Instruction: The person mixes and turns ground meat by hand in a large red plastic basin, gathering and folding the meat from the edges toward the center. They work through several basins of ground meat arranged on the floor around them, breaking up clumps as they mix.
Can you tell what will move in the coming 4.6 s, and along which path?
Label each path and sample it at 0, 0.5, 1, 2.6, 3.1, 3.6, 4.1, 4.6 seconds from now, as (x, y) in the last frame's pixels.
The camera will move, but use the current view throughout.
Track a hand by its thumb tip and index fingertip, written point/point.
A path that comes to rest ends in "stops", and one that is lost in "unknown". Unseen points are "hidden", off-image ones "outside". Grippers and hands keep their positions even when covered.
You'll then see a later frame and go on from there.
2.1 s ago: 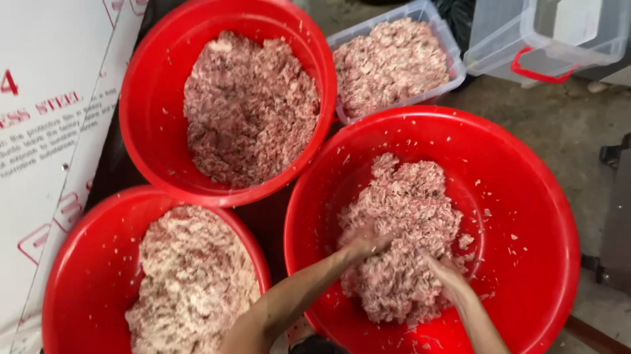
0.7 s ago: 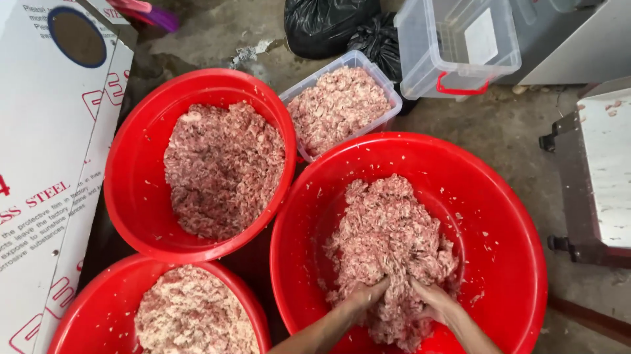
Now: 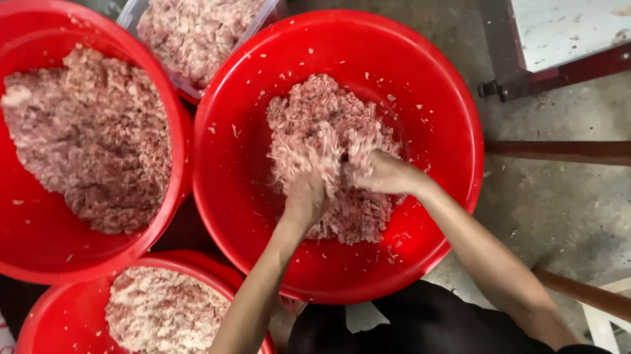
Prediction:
mound of pink ground meat: (332, 155) (343, 174) (346, 182) (344, 188) (342, 187) (339, 184) (340, 170) (336, 162)
left hand: (327, 195)/(322, 178) (286, 156)/(277, 147) (345, 128)/(341, 117) (321, 198)/(322, 193) (341, 199)/(337, 201) (320, 215)/(310, 193) (338, 207)/(333, 196) (348, 183)/(336, 184)
right hand: (357, 177)/(356, 164) (387, 148)/(397, 140) (363, 121)/(367, 118) (371, 187)/(395, 166) (367, 182)/(375, 176) (384, 218)/(382, 206) (355, 180)/(368, 171) (363, 160)/(365, 160)

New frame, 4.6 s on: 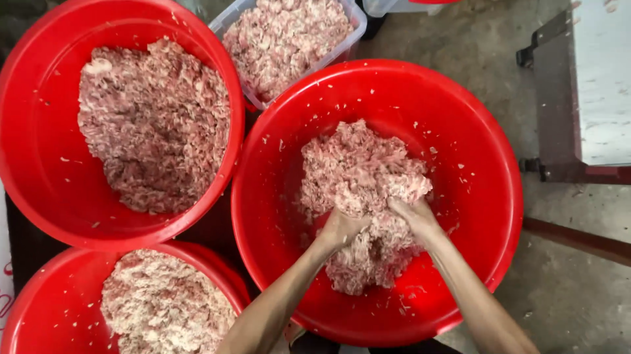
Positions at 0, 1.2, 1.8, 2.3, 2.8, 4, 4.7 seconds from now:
mound of pink ground meat: (363, 202) (361, 231) (360, 228) (357, 236) (362, 224) (354, 220) (342, 192)
left hand: (372, 224)/(358, 222) (341, 177)/(343, 176) (327, 281)/(335, 251) (338, 226)/(323, 231) (354, 217)/(331, 211) (356, 229)/(347, 243) (325, 236)/(330, 225)
right hand: (390, 206)/(389, 205) (373, 180)/(397, 169) (411, 274)/(407, 252) (381, 228)/(402, 209) (386, 227)/(405, 199) (381, 226)/(377, 226) (378, 232)/(379, 201)

